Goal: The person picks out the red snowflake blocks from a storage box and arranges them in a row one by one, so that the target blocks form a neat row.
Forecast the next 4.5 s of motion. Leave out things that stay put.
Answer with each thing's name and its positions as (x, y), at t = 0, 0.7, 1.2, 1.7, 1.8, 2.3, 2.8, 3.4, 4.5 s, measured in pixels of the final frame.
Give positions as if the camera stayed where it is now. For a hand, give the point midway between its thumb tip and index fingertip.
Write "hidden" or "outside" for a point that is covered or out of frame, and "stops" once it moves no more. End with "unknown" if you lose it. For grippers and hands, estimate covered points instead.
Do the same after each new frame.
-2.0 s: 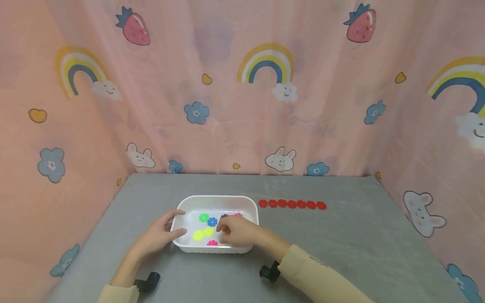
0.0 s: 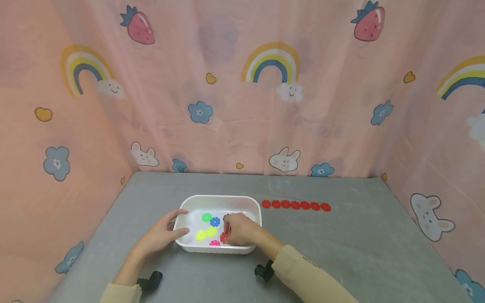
red snowflake block: (224, 238) (223, 222) (238, 219) (264, 217) (269, 216) (294, 209) (314, 204) (331, 202) (335, 207)
right hand: (232, 237) (232, 222) (247, 218) (272, 216) (278, 215) (302, 208) (322, 201) (339, 200) (344, 207)

